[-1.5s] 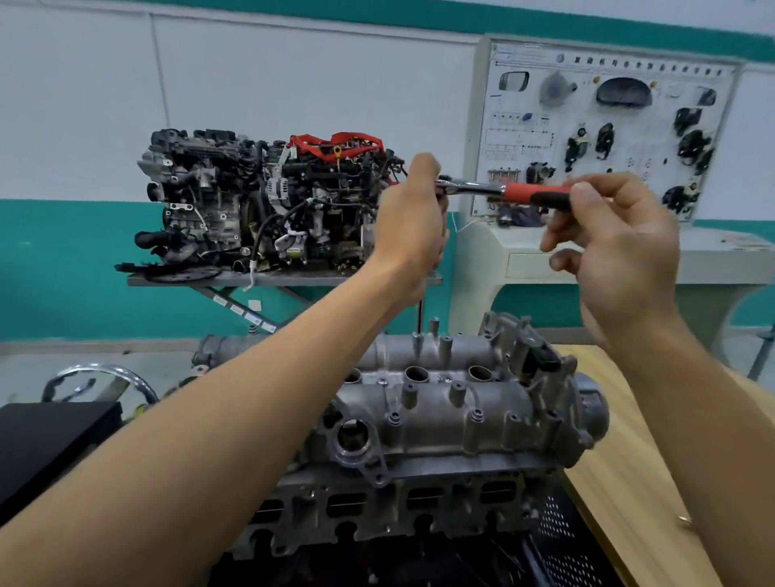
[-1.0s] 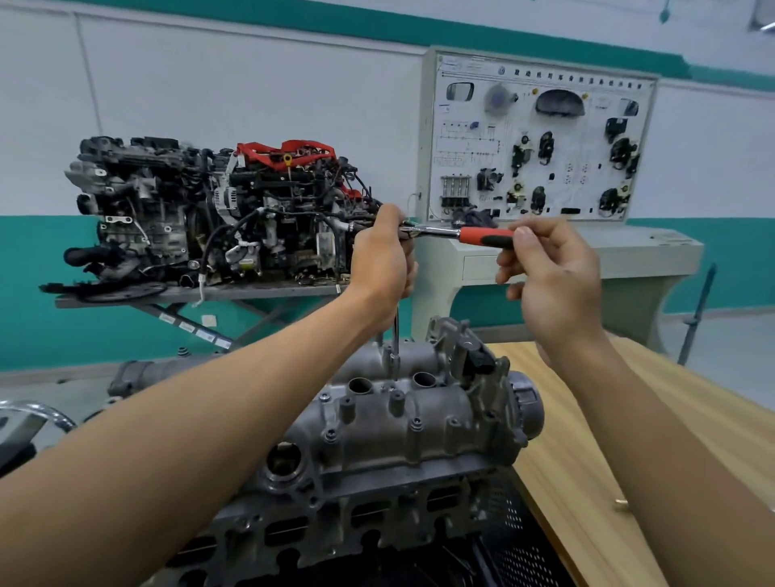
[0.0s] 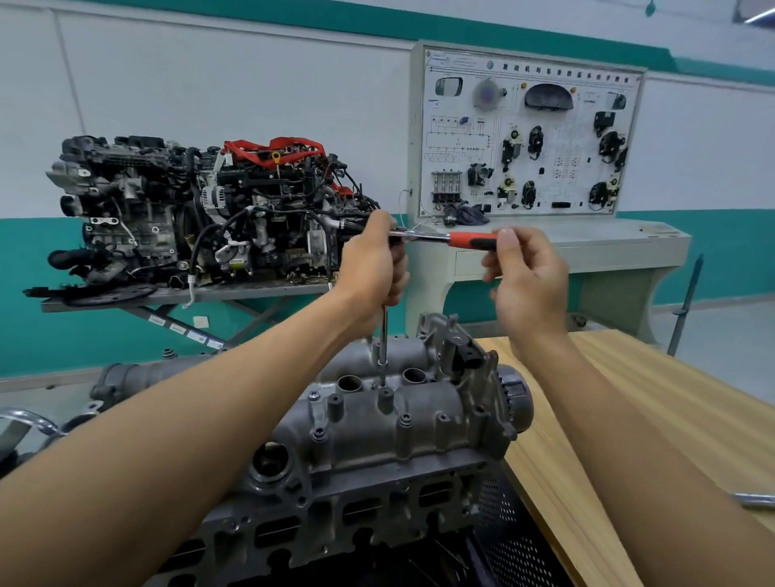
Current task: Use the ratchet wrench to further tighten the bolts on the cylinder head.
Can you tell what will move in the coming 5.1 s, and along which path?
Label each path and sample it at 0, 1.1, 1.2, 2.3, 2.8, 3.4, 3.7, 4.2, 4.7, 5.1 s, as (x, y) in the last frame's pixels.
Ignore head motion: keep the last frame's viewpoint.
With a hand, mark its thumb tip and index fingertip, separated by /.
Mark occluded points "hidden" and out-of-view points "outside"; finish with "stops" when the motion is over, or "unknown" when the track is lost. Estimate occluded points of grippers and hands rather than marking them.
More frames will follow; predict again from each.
red-handled ratchet wrench with extension bar: (426, 236) (395, 243) (396, 243) outside outside outside outside outside outside outside
small metal socket bit: (383, 369) (382, 371) (382, 370) hidden hidden hidden (755, 550) stops
left hand: (395, 227)/(385, 257) (382, 222)/(385, 258) (384, 222)/(390, 261) (758, 480)/outside outside (757, 550)/outside (773, 555)/outside outside outside outside
right hand: (503, 225)/(490, 236) (422, 253)/(436, 274) (425, 252)/(440, 268) outside outside outside outside outside outside outside

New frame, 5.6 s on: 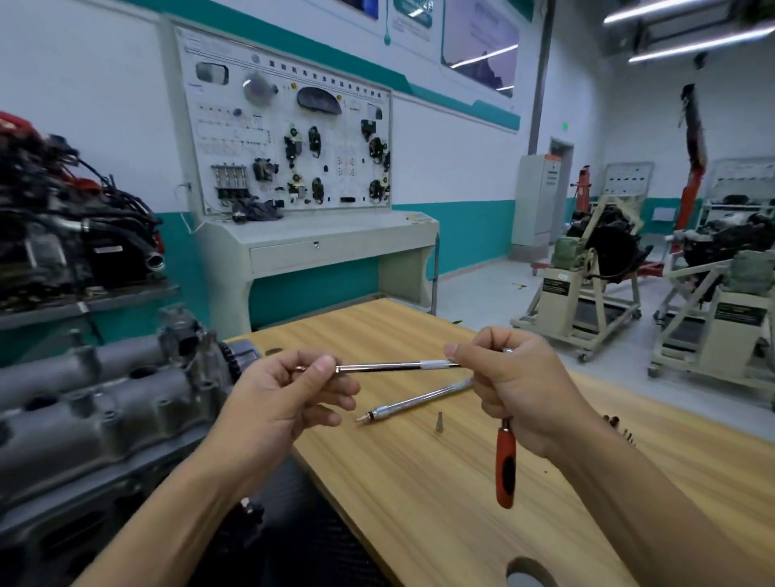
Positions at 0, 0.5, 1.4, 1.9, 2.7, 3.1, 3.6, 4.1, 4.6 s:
red-handled ratchet wrench with extension bar: (484, 373) (194, 242) (65, 198) outside (6, 198) (13, 209) outside (17, 205) (21, 199)
small metal socket bit: (296, 380) (65, 401) (78, 357) (59, 399) (71, 400) (61, 402) (84, 400) (77, 400) (95, 401)
left hand: (328, 362)/(341, 365) (141, 200)/(197, 265) outside/(51, 243) outside outside outside outside outside outside
right hand: (441, 349)/(468, 364) (167, 241)/(179, 257) (79, 161)/(87, 192) (19, 165)/(29, 198) (47, 184)/(65, 206) (21, 173)/(52, 222) (16, 151)/(44, 232) (71, 189)/(64, 225) (65, 192)/(71, 226)

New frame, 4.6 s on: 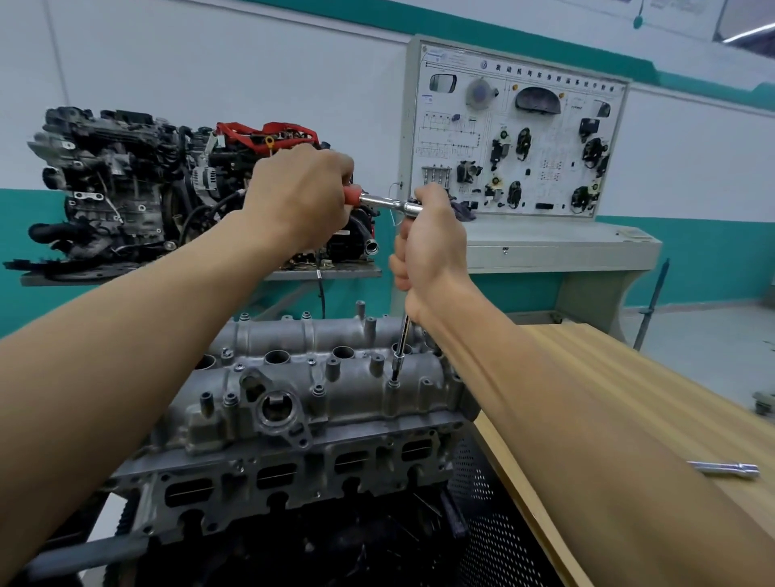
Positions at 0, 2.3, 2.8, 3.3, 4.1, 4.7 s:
red-handled ratchet wrench with extension bar: (384, 203) hidden (454, 236) (430, 241) (421, 224) (454, 150)

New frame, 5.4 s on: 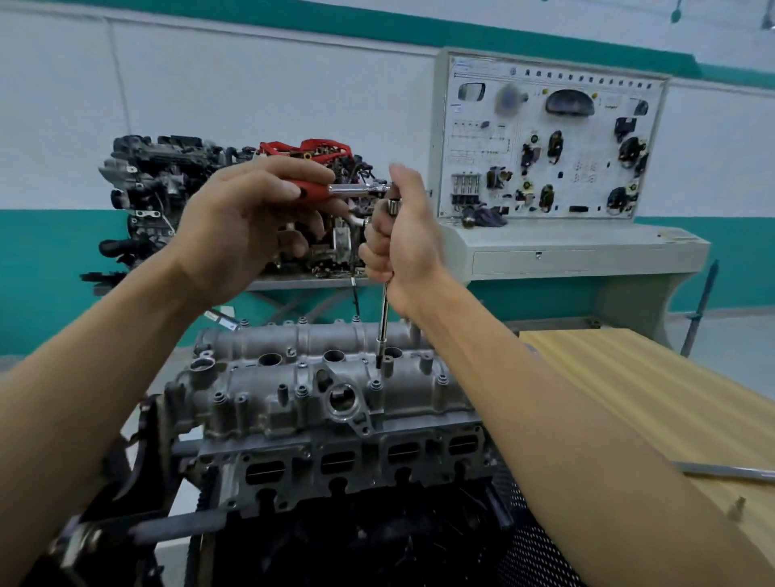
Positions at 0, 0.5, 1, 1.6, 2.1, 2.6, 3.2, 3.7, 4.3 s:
red-handled ratchet wrench with extension bar: (360, 190) (361, 215) (373, 223) (363, 214) (364, 234) (329, 155) (357, 222) (354, 221) (360, 217)
small metal socket bit: (379, 358) (376, 370) (377, 371) (377, 371) (363, 370) (365, 370) (366, 371) (369, 369) (374, 369)
left hand: (291, 199)/(334, 183) (298, 222)/(336, 206) (324, 185)/(328, 228) (314, 159)/(298, 216) (387, 233)/(355, 232) (297, 143)/(296, 145) (317, 218)/(319, 225) (336, 230)/(339, 234) (339, 207)/(345, 217)
right hand: (389, 170)/(402, 229) (389, 207)/(404, 250) (395, 213)/(384, 243) (394, 205)/(377, 238) (348, 208)/(371, 226) (340, 142)/(364, 168) (375, 202)/(398, 233) (355, 205)/(386, 235) (357, 204)/(382, 235)

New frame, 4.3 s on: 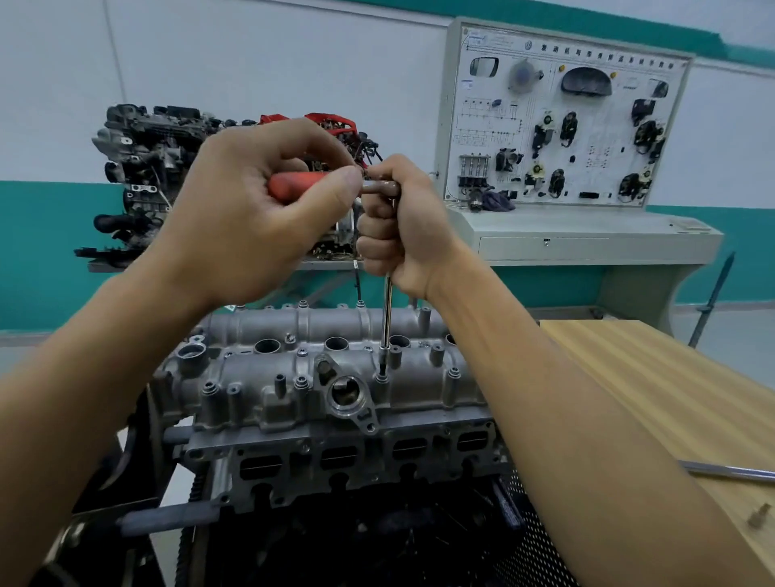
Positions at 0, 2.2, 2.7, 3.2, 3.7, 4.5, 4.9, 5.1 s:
red-handled ratchet wrench with extension bar: (371, 186) (247, 129) (258, 174) (307, 207) (320, 188) (268, 176) (291, 185) (274, 148)
small metal socket bit: (383, 362) (279, 356) (289, 372) (290, 370) (300, 368) (290, 373) (278, 357) (273, 351)
left hand: (347, 171)/(353, 184) (152, 99)/(191, 94) (170, 162)/(203, 154) (349, 201)/(324, 205) (227, 167)/(302, 179) (135, 137)/(207, 152) unknown
right hand: (366, 173)/(394, 208) (308, 189)/(299, 274) (276, 230)/(316, 295) (275, 281)/(285, 298) (290, 263)/(323, 307) (290, 354)/(333, 370) (297, 364)/(334, 359) (263, 336)/(313, 342)

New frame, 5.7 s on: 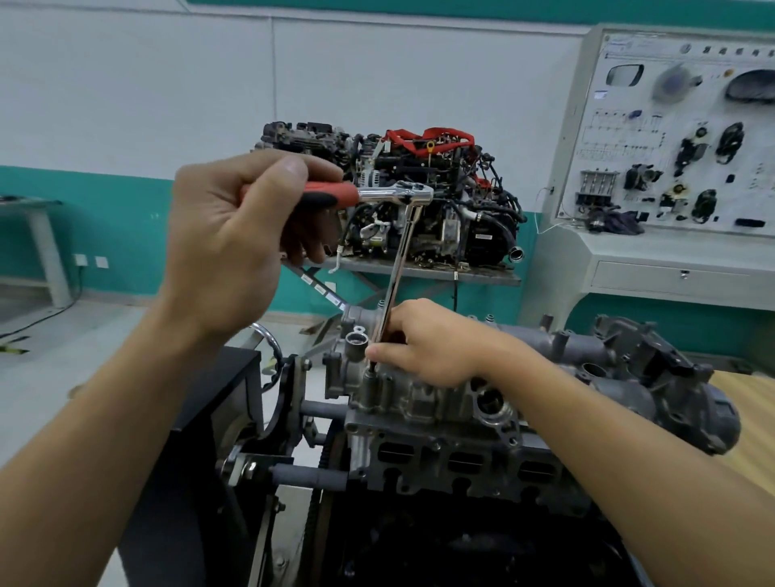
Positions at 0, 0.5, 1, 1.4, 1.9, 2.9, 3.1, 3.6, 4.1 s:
red-handled ratchet wrench with extension bar: (385, 194) (420, 200) (381, 183) (393, 185) (371, 169) (439, 169) (433, 168) (422, 174) (417, 179)
small metal socket bit: (372, 364) (376, 362) (372, 364) (372, 368) (381, 336) (395, 282) (395, 282) (386, 287) (388, 287)
left hand: (295, 161)/(342, 176) (387, 170)/(415, 198) (327, 140)/(343, 161) (373, 158)/(373, 167) (389, 140)/(420, 208) (414, 144)/(426, 193) (406, 146)/(422, 192) (397, 151)/(406, 195) (398, 160)/(413, 198)
right hand: (365, 344)/(404, 359) (369, 349)/(398, 363) (359, 345)/(402, 362) (360, 346)/(406, 363) (360, 330)/(404, 350) (425, 164)/(463, 189) (417, 162)/(453, 187) (406, 167)/(441, 192) (425, 184)/(443, 190)

